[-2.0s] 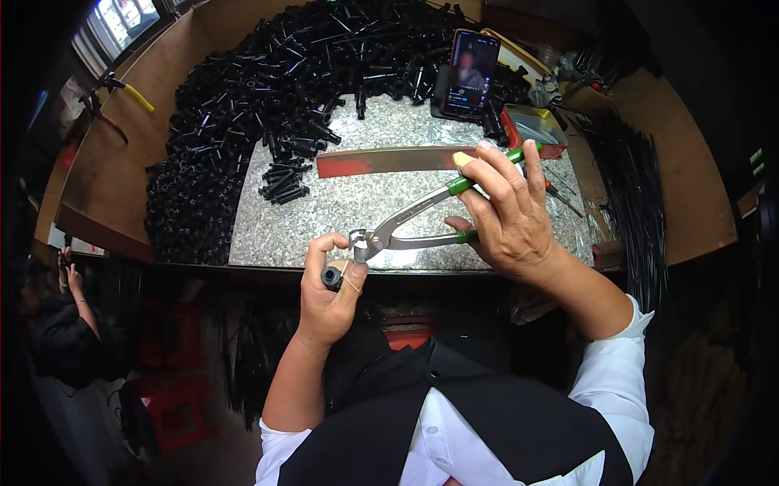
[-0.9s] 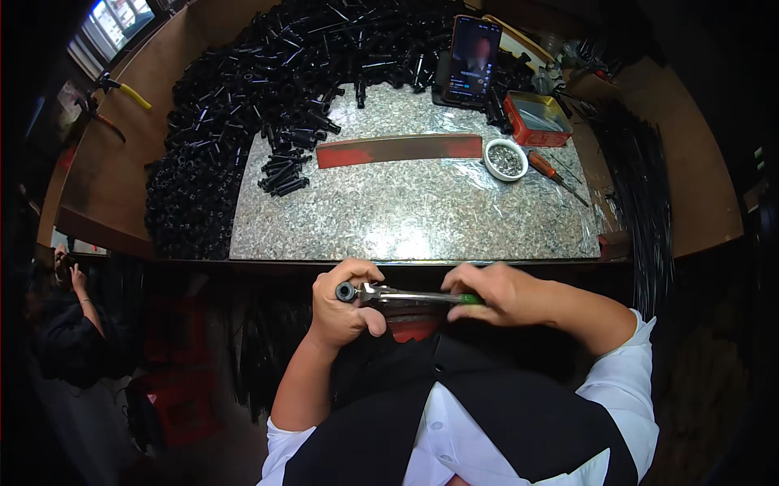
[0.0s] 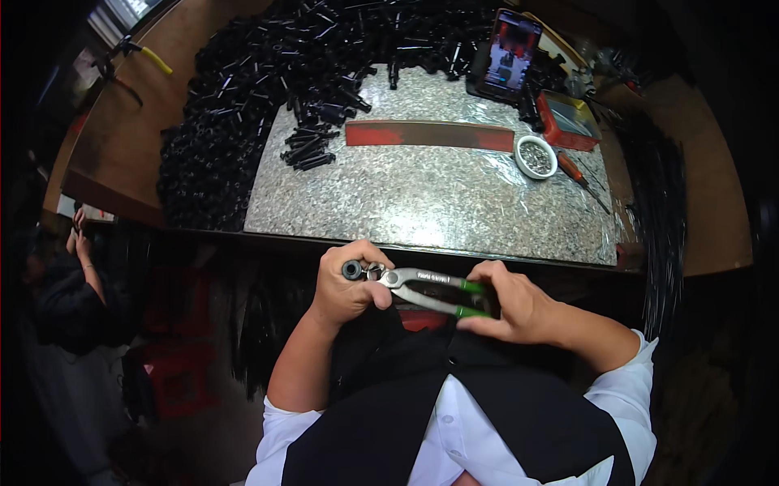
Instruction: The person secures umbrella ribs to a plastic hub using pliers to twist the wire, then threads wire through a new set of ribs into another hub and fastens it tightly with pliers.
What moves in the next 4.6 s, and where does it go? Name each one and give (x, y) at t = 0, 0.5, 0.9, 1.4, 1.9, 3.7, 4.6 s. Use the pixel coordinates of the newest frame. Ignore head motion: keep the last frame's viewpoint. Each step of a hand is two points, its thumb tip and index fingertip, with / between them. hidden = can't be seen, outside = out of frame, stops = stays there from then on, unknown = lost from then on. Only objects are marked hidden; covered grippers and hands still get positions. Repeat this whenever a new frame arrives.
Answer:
green-handled pliers: (430, 289) (438, 293) (439, 283) (439, 279) (537, 162) (510, 134) (446, 255)
black plastic hub with wired ribs: (353, 270) (363, 273) (369, 275) (365, 272) (358, 286) (371, 289) (383, 285)
left hand: (389, 311)/(384, 266) (412, 314)/(394, 277) (412, 324)/(397, 252) (413, 309)/(386, 245) (397, 329)/(378, 251) (419, 326)/(388, 252) (440, 323)/(401, 241)
right hand: (466, 322)/(472, 279) (477, 327)/(467, 284) (487, 300)/(456, 275) (461, 291)/(470, 273) (543, 185)/(547, 170) (534, 157)/(540, 152) (421, 279)/(419, 268)

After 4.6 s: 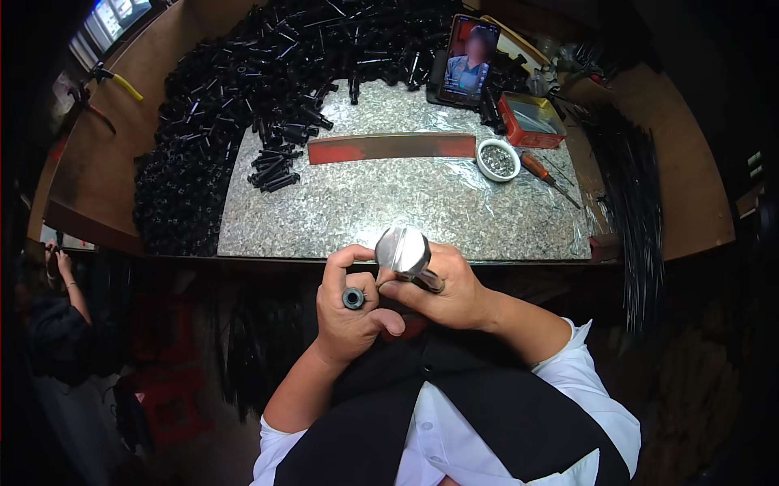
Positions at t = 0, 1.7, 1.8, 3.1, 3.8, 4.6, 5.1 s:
green-handled pliers: (414, 264) (374, 312) (375, 312) (391, 292) (399, 287) (401, 305) (423, 261)
black plastic hub with wired ribs: (353, 298) (347, 297) (344, 297) (294, 299) (310, 299) (315, 308) (157, 341)
left hand: (411, 331)/(369, 253) (400, 314)/(357, 248) (399, 313)/(356, 249) (344, 328)/(312, 256) (373, 315)/(325, 257) (375, 310)/(339, 262) (107, 363)/(103, 279)
right hand: (390, 289)/(388, 279) (374, 308)/(368, 290) (373, 308)/(367, 291) (416, 301)/(381, 259) (441, 280)/(390, 249) (439, 300)/(389, 277) (440, 290)/(404, 238)

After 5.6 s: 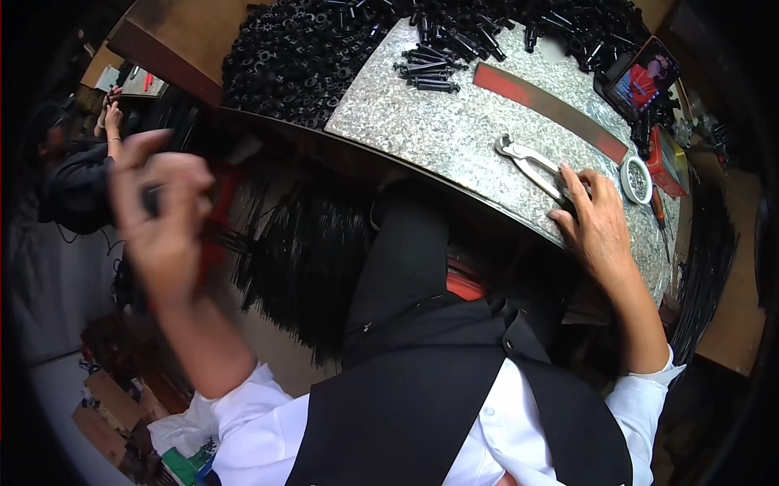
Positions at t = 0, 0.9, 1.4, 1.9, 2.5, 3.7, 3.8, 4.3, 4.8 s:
green-handled pliers: (544, 174) (628, 209) stops
bundle of black umbrella ribs: hidden hidden hidden (702, 270) (734, 234) hidden hidden (657, 113) (597, 131)
left hand: (176, 168)/(163, 137) (312, 211)/(296, 176) (331, 227)/(326, 189) (334, 229)/(332, 195) (333, 234)/(333, 202) (534, 194)/(542, 168) (554, 208)/(563, 180) (634, 185)/(604, 47) (569, 31)/(558, 2)
right hand: (558, 214)/(568, 165) (686, 282)/(694, 281) (694, 274)/(701, 273) (699, 265)/(703, 266) (732, 231)/(730, 246) unknown

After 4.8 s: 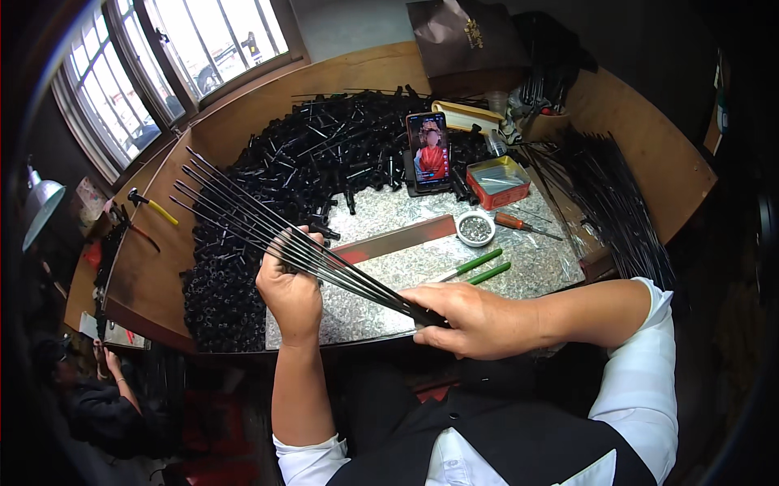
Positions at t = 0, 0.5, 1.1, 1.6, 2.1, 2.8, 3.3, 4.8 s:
green-handled pliers: (463, 275) (463, 275) (497, 274) stops
bundle of black umbrella ribs: (353, 279) (358, 298) (350, 295) (383, 272) (376, 259) (394, 297) stops
left hand: (313, 238)/(301, 225) (310, 239)/(303, 223) (321, 235)/(309, 213) (347, 208)/(335, 190) (363, 223)/(363, 207) (423, 351)/(418, 299) (420, 344)/(411, 292) (407, 335)/(407, 292)
right hand: (423, 333)/(398, 300) (428, 325)/(409, 298) (472, 292)/(477, 276) (451, 340)/(432, 337) (428, 335)/(439, 341) (417, 353)/(416, 344) (443, 372)/(439, 356) (413, 351)/(408, 340)

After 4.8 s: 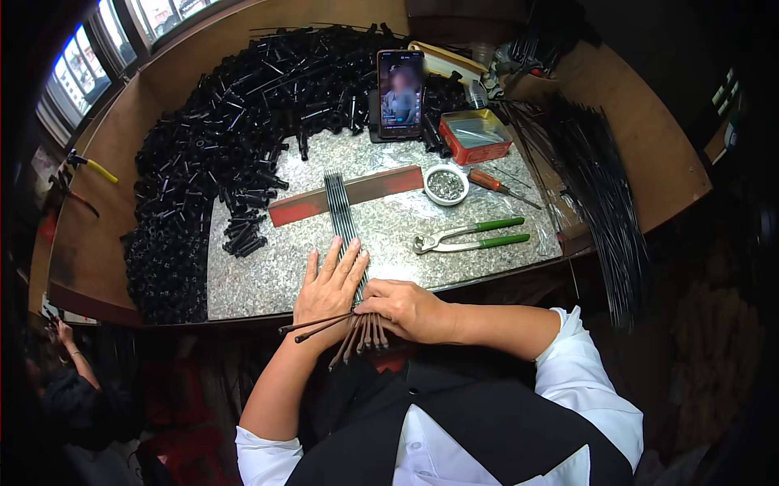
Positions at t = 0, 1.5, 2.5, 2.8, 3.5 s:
right hand: (371, 323)/(365, 311) (489, 135)/(490, 132) (385, 172)/(379, 170) (381, 173)/(378, 172) (378, 173)/(375, 172)

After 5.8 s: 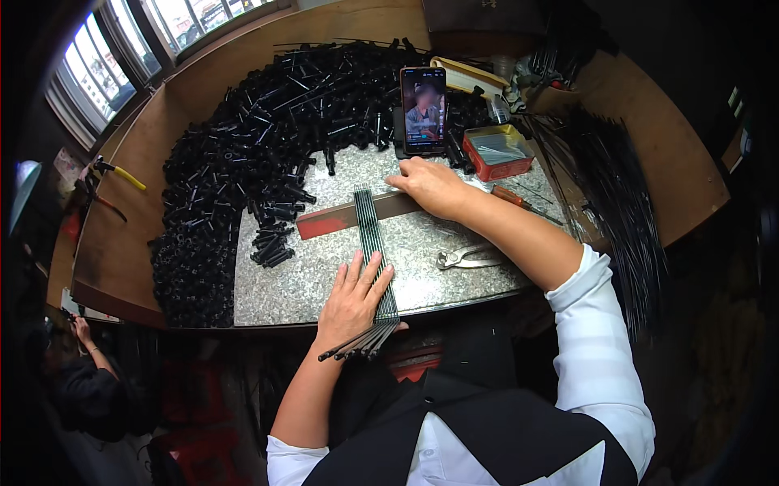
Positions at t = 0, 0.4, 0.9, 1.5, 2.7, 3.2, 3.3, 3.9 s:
right hand: (408, 185)/(399, 180) (402, 187)/(388, 180) (399, 187)/(395, 183) (398, 187)/(392, 184) (387, 187)/(381, 184) stops

